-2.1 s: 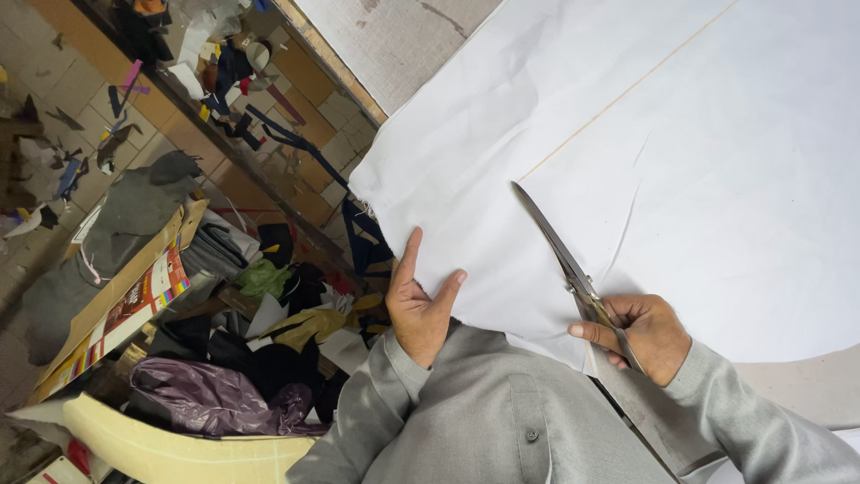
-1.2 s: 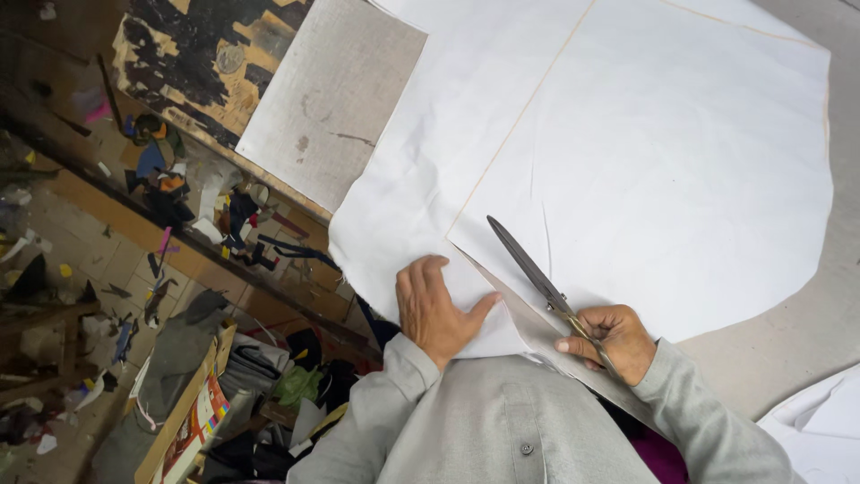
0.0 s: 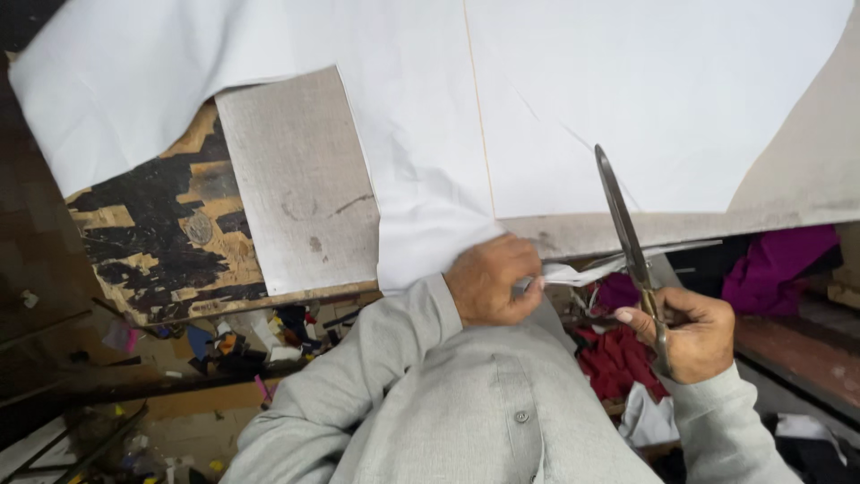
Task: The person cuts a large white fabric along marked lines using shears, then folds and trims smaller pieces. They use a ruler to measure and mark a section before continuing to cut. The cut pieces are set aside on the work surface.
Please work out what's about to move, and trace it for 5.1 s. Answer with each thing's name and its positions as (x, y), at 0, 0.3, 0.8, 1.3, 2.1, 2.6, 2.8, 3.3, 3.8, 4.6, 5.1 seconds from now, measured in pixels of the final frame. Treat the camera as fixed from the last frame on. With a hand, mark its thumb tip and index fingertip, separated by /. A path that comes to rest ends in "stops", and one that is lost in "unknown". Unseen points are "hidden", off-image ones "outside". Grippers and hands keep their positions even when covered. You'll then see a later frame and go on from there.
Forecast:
large metal tailor's shears: (638, 266) (636, 291) (584, 324) (528, 297) (515, 276) (514, 277) (512, 278) (515, 256) (514, 236) (511, 184) (507, 194)
white fabric with chalk lines: (497, 114) (500, 118) (504, 120) (497, 122) (497, 117) (496, 111) (495, 108) (497, 101) (503, 93) (512, 67) (512, 59)
left hand: (541, 285)/(525, 279) (510, 283)/(502, 263) (466, 274)/(480, 218) (484, 259)/(487, 226) (481, 261)/(489, 230) (473, 262)/(486, 231) (471, 263)/(484, 234) (468, 262)/(485, 236) (470, 261)/(487, 231) (470, 259)/(488, 235) (476, 244)/(459, 207)
right hand: (623, 312)/(642, 322) (623, 341)/(636, 347) (585, 378)/(595, 396) (514, 343)/(511, 350) (502, 315)/(501, 332) (499, 318)/(505, 342) (496, 321)/(501, 341) (500, 297)/(504, 319) (494, 269)/(508, 298) (494, 210)/(505, 245) (487, 226)/(504, 256)

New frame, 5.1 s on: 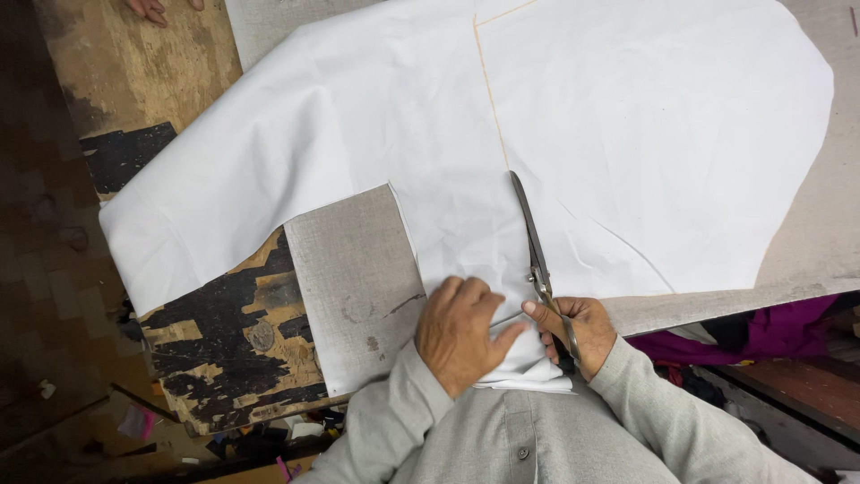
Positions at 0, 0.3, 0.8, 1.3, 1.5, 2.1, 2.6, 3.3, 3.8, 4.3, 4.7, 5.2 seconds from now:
large metal tailor's shears: (540, 274) (539, 263) (537, 242) (537, 246) (536, 247) (535, 233) (534, 237) (529, 200) (528, 200) (525, 171) (523, 170) (522, 178)
left hand: (519, 328)/(499, 292) (506, 308)/(501, 287) (454, 267)/(382, 231) (444, 246)/(378, 220) (444, 233)/(385, 199) (441, 248)/(428, 217) (440, 252)/(429, 221) (443, 259)/(433, 227) (444, 262)/(434, 230) (446, 266)/(435, 232) (446, 268)/(435, 234) (446, 272)/(436, 240)
right hand: (525, 306)/(544, 334) (528, 291)/(542, 319) (531, 275)/(543, 309) (528, 280)/(539, 308) (527, 280)/(538, 307) (528, 271)/(537, 299) (522, 281)/(541, 309) (522, 237)/(532, 268) (518, 244)/(531, 271) (525, 210)/(532, 245) (525, 210)/(532, 249) (515, 221)/(530, 252)

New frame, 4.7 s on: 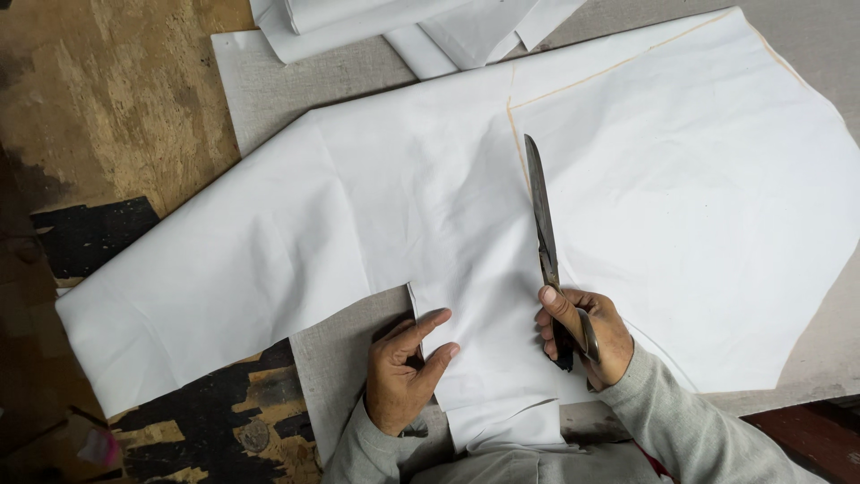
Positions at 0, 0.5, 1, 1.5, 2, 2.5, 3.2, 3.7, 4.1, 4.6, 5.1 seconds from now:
large metal tailor's shears: (548, 255) (546, 262) (544, 238) (540, 229) (538, 230) (550, 272) outside outside stops
white fabric with chalk lines: (571, 229) (569, 228) (570, 225) (569, 223) (567, 222) (567, 225) (564, 224) (557, 205) (583, 219) (589, 217) (598, 223)
left hand: (457, 346)/(446, 309) (457, 350)/(446, 314) (455, 357)/(447, 321) (457, 361)/(450, 324) (457, 361)/(450, 324) (454, 360)/(427, 306) (428, 370)/(423, 335) (308, 346)/(308, 321) (541, 406)/(533, 359) (553, 369)/(554, 324) (527, 360)/(534, 337)
right hand: (544, 290)/(547, 324) (532, 298)/(545, 329) (537, 268)/(551, 300) (534, 264)/(549, 296) (525, 268)/(543, 295) (530, 296)/(550, 327) outside (753, 344)/(777, 315) (707, 367)/(708, 347) (736, 292)/(733, 281) (730, 324)/(720, 312)

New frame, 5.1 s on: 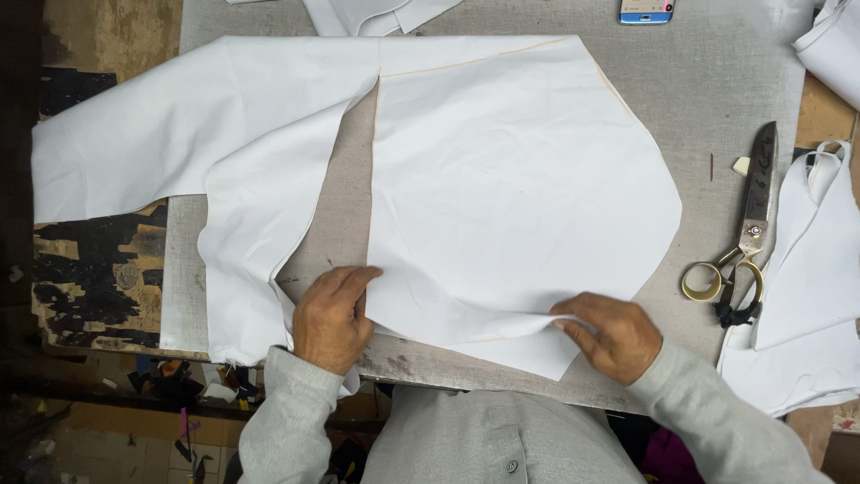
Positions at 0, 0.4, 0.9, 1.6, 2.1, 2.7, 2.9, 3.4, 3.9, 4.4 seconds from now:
large metal tailor's shears: (750, 231) (750, 231) (750, 231) (750, 231) (750, 231) (750, 231) (750, 231) (758, 233) (805, 222) (742, 87)
white fabric with chalk lines: (450, 195) (457, 198) (456, 198) (458, 233) (460, 222) (456, 216) (459, 208) (450, 217) (452, 229) (449, 228)
left hand: (359, 292)/(370, 274) (406, 315)/(357, 275) (406, 292)/(368, 256) (396, 340)/(383, 282) (467, 289)/(455, 216) (468, 301)/(468, 226) (496, 280)/(481, 212) (614, 135)/(571, 111) (596, 119)/(569, 112) (600, 126)/(570, 123)
right hand: (557, 325)/(554, 314) (529, 392)/(531, 352) (517, 388)/(530, 334) (576, 401)/(556, 382) (576, 255)/(584, 223) (567, 160)/(609, 117) (691, 256)/(743, 230) (695, 294)/(733, 286) (788, 305)/(789, 297) (779, 146)/(792, 137)

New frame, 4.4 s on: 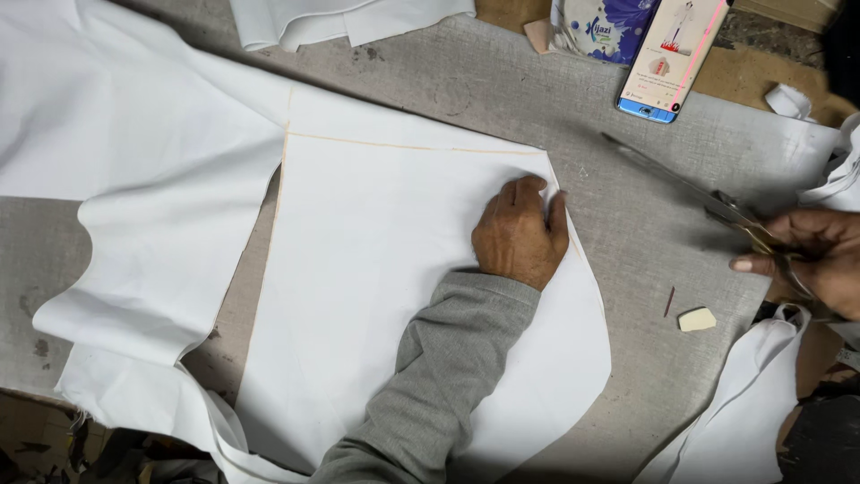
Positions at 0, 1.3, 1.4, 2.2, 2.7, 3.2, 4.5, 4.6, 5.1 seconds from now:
large metal tailor's shears: (726, 210) (683, 160) (671, 158) (629, 151) (631, 153) (631, 157) (577, 162) (566, 161) (560, 157)
white fabric with chalk lines: (376, 276) (376, 262) (375, 261) (373, 263) (379, 265) (379, 262) (389, 258) stops
left hand: (568, 202)/(538, 188) (577, 208)/(550, 207) (578, 207)/(551, 206) (580, 207)/(555, 209) (581, 209)/(557, 211) (583, 212)/(560, 219) (615, 229)/(588, 222) (617, 230)/(590, 223) (619, 229)/(595, 217)
right hand: (740, 259)/(756, 253) (727, 220)/(745, 196) (713, 217)/(734, 191) (681, 214)/(694, 186) (683, 209)/(704, 186) (687, 207)/(708, 191) (657, 210)/(677, 187) (647, 208)/(669, 182) (636, 200)/(663, 174)

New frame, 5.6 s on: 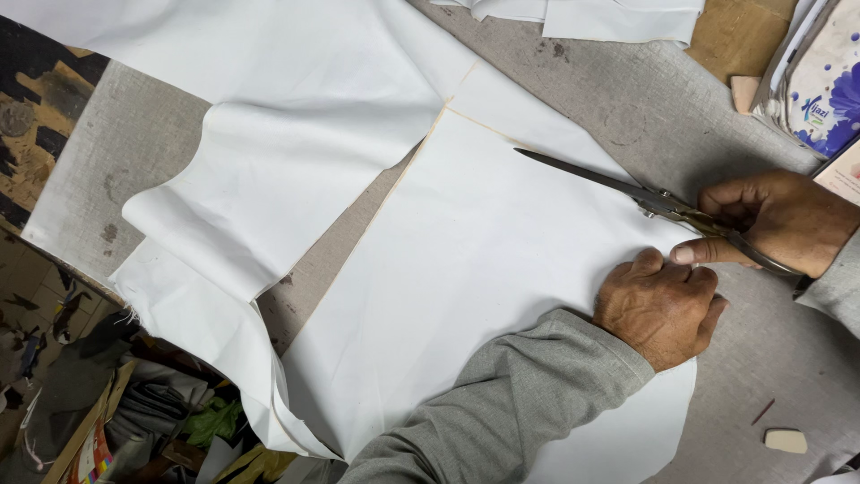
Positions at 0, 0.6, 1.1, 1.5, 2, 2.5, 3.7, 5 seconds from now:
large metal tailor's shears: (661, 204) (652, 192) (652, 195) (629, 186) (631, 187) (602, 171) (582, 156) (751, 452)
white fabric with chalk lines: (464, 255) (461, 254) (479, 273) (483, 279) (487, 273) (488, 275) (489, 283) (455, 427)
white fabric offcut: hidden hidden hidden hidden hidden hidden (210, 67) (260, 48)
left hand: (721, 311)/(692, 294) (668, 270)/(627, 273) (468, 183)/(418, 75) (475, 189)/(432, 48) (482, 195)/(436, 50) (485, 196)/(439, 48) (480, 186)/(434, 42) (419, 398)/(464, 330)
right hand: (680, 260)/(720, 245) (663, 241)/(708, 245) (655, 242)/(703, 253) (632, 234)/(675, 240) (634, 238)/(676, 244) (606, 216)/(644, 219) (591, 217)/(638, 206) outside

